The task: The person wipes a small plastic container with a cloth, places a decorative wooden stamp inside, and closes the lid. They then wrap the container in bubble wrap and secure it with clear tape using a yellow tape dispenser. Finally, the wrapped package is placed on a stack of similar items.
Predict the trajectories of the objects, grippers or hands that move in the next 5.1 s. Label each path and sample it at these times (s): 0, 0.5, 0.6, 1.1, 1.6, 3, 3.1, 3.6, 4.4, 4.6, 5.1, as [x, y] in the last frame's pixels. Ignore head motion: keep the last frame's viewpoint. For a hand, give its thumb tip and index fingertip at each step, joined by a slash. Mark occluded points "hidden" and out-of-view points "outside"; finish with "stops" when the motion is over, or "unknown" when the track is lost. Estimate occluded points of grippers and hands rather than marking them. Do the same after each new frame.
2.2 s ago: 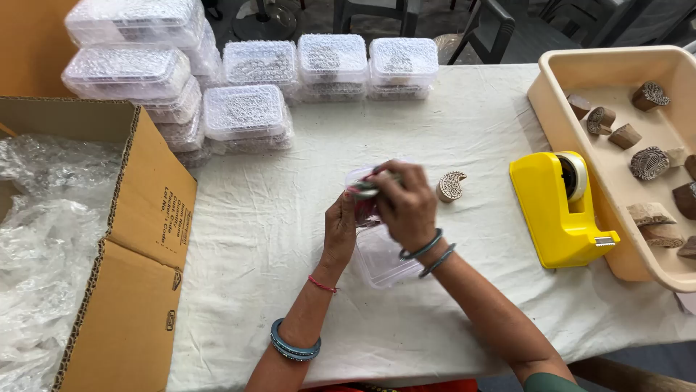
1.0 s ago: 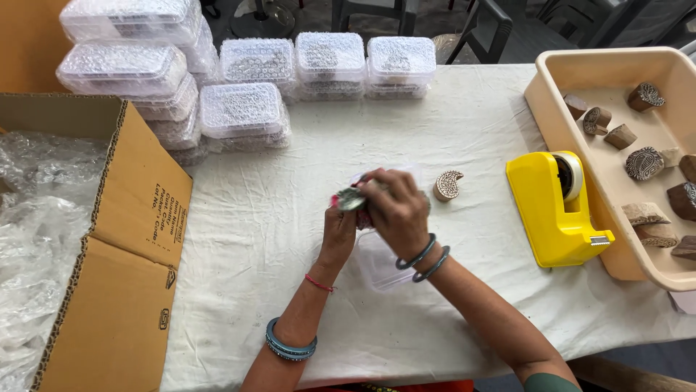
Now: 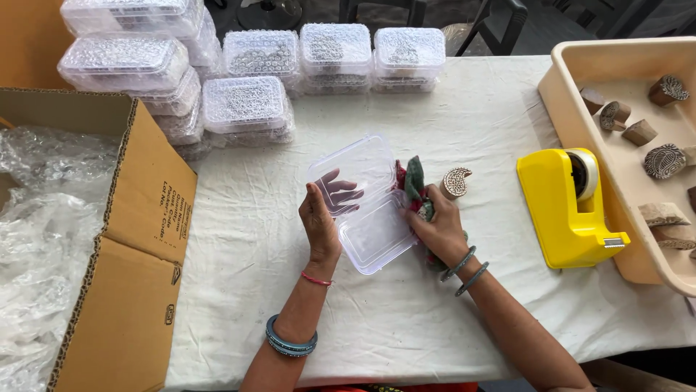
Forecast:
clear plastic hinged container: [364, 205] [386, 212] [378, 198] [346, 174] [359, 178] [362, 182] [355, 178] [350, 176] [356, 176] [307, 170] [320, 176]
red and green floral cloth: [414, 189] [419, 178] [414, 171] [393, 192] [380, 196] [361, 252] [363, 276] [357, 245] [357, 236] [387, 270] [372, 231]
left hand: [308, 184]/[338, 172] [368, 196]/[368, 176] [350, 190]/[367, 186] [332, 189]/[352, 183] [343, 189]/[356, 181] [338, 187]/[356, 187] [329, 185]/[350, 183] [326, 179]/[344, 182] [330, 183]/[349, 182] [273, 181]/[291, 169] [289, 184]/[309, 181]
right hand: [404, 212]/[418, 202] [416, 196]/[428, 189] [417, 191]/[428, 181] [371, 216]/[365, 204] [371, 217]/[377, 207] [359, 261]/[348, 235] [355, 255]/[340, 224] [370, 265]/[342, 236] [359, 262]/[356, 244] [395, 258]/[383, 243] [378, 225]/[373, 200]

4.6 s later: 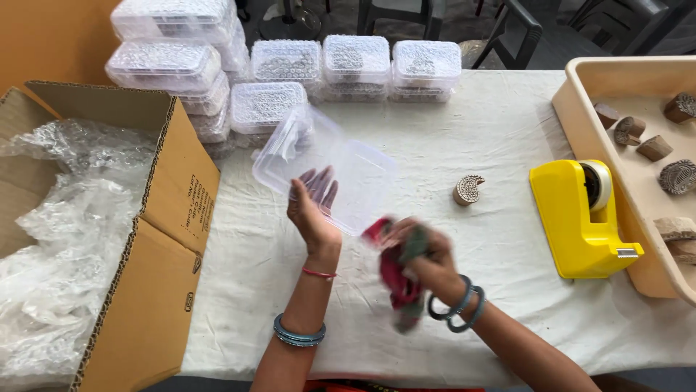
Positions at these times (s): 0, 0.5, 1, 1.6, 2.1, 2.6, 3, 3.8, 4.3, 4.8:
clear plastic hinged container: [326, 172] [338, 178] [384, 194] [372, 179] [368, 182] [371, 186] [394, 231] [393, 228] [396, 230] [394, 251]
red and green floral cloth: [400, 270] [387, 232] [406, 227] [396, 262] [447, 211] [458, 227] [389, 172] [392, 215] [427, 196] [397, 201]
left hand: [294, 180]/[311, 171] [308, 184]/[327, 182] [351, 182]/[367, 166] [338, 182]/[349, 163] [334, 180]/[347, 173] [337, 180]/[353, 177] [376, 196]/[388, 197] [358, 190]/[378, 205] [365, 192]/[371, 219] [371, 202]/[384, 211]
right hand: [409, 259]/[398, 244] [393, 226]/[389, 201] [414, 194]/[400, 195] [385, 230]/[373, 223] [449, 185]/[443, 182] [449, 216]/[446, 208] [402, 189]/[399, 171] [406, 224]/[396, 220] [439, 213]/[428, 186] [396, 213]/[389, 181]

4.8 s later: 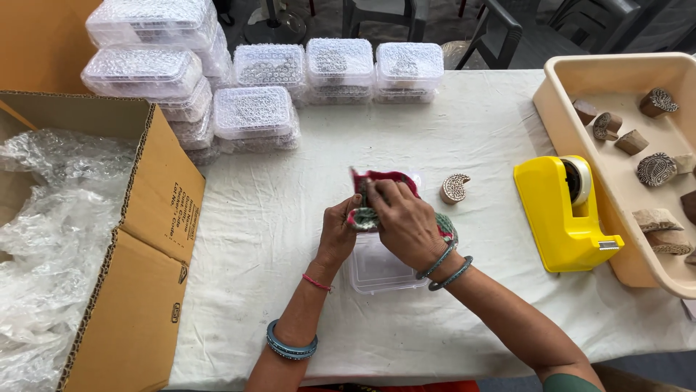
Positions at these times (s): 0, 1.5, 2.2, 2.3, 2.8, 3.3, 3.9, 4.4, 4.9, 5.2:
clear plastic hinged container: [383, 248] [385, 183] [385, 181] [386, 182] [385, 177] [386, 179] [388, 183] [390, 198] stops
red and green floral cloth: [383, 198] [525, 235] stops
paisley wooden stamp: [454, 188] [454, 188] [456, 186] [460, 185] [373, 202] [372, 200] [380, 195] stops
left hand: [358, 201]/[372, 209] [382, 212]/[353, 176] [386, 232]/[356, 177] [386, 233]/[355, 176] [386, 234]/[354, 177] [386, 236]/[356, 178] [386, 235]/[353, 176] [385, 234]/[337, 169] [377, 242]/[361, 187] [374, 233]/[361, 187]
right hand: [384, 210]/[375, 179] [404, 229]/[406, 223] [449, 202]/[459, 165] [453, 201]/[464, 165] [379, 222]/[365, 185] [383, 218]/[376, 187] [413, 174]/[418, 153] [439, 158]/[422, 164] [407, 216]/[405, 195] [405, 218]/[403, 195]

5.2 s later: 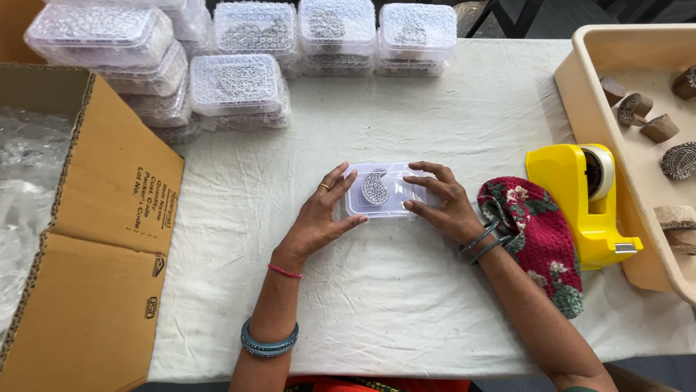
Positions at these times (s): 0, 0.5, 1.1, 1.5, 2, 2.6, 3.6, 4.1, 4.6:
clear plastic hinged container: [385, 191] [386, 192] [385, 191] [385, 191] [387, 191] [392, 178] [386, 171] stops
large crumpled bundle of bubble wrap: [22, 240] [22, 240] [22, 240] [22, 240] [22, 240] [22, 240] [22, 240] outside outside
left hand: [369, 224]/[357, 173] [371, 232]/[357, 176] [368, 228]/[355, 175] [363, 224]/[355, 175] [366, 227]/[347, 162] [371, 207]/[352, 153] outside outside outside
right hand: [404, 208]/[403, 182] [407, 230]/[405, 169] [405, 227]/[403, 171] [405, 223]/[402, 172] [408, 227]/[415, 160] [407, 216]/[422, 156] [404, 197]/[407, 158] stops

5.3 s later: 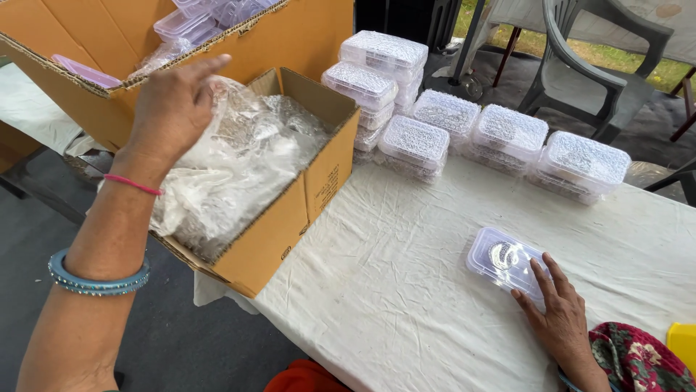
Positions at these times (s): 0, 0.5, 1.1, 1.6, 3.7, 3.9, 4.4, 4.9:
small bubble wrap sheet: hidden hidden hidden hidden [434, 274] [439, 286] [501, 350] [469, 327]
large crumpled bundle of bubble wrap: [228, 163] [224, 182] [204, 118] [269, 175] [243, 191] [278, 201] stops
left hand: [218, 89]/[223, 67] [235, 171]/[231, 120] [206, 34]/[192, 41] [322, 115]/[317, 103] [161, 161]/[161, 156] [322, 324]/[309, 256] [426, 243]/[425, 244] [434, 260]/[439, 265]
right hand: [516, 294]/[534, 263] [516, 294]/[535, 262] [516, 293]/[535, 261] [490, 258]/[511, 222] [467, 223]/[476, 236] [453, 232]/[461, 247] [508, 291]/[506, 284] [518, 315]/[514, 293]

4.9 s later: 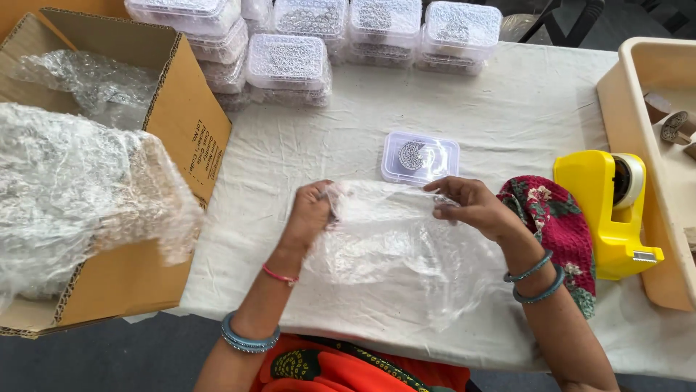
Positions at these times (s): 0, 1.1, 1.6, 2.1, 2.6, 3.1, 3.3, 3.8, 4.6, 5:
small bubble wrap sheet: [397, 242] [387, 208] [408, 197] [428, 170] [419, 170] [419, 169] [425, 169] [428, 166] stops
left hand: [344, 193]/[352, 195] [304, 178]/[311, 184] [329, 156]/[332, 167] [354, 133]/[353, 131] [356, 136]/[353, 135] [397, 179]/[402, 173] [422, 177]/[423, 152] [425, 184]/[426, 155] [431, 193]/[419, 127] [407, 195]/[401, 119]
right hand: [435, 213]/[427, 192] [474, 182]/[476, 186] [503, 165]/[504, 173] [515, 163]/[542, 141] [437, 173]/[431, 163] [433, 167]/[432, 146] [436, 167]/[434, 148] [436, 169]/[440, 140] [475, 143]/[479, 125] [434, 194]/[454, 128]

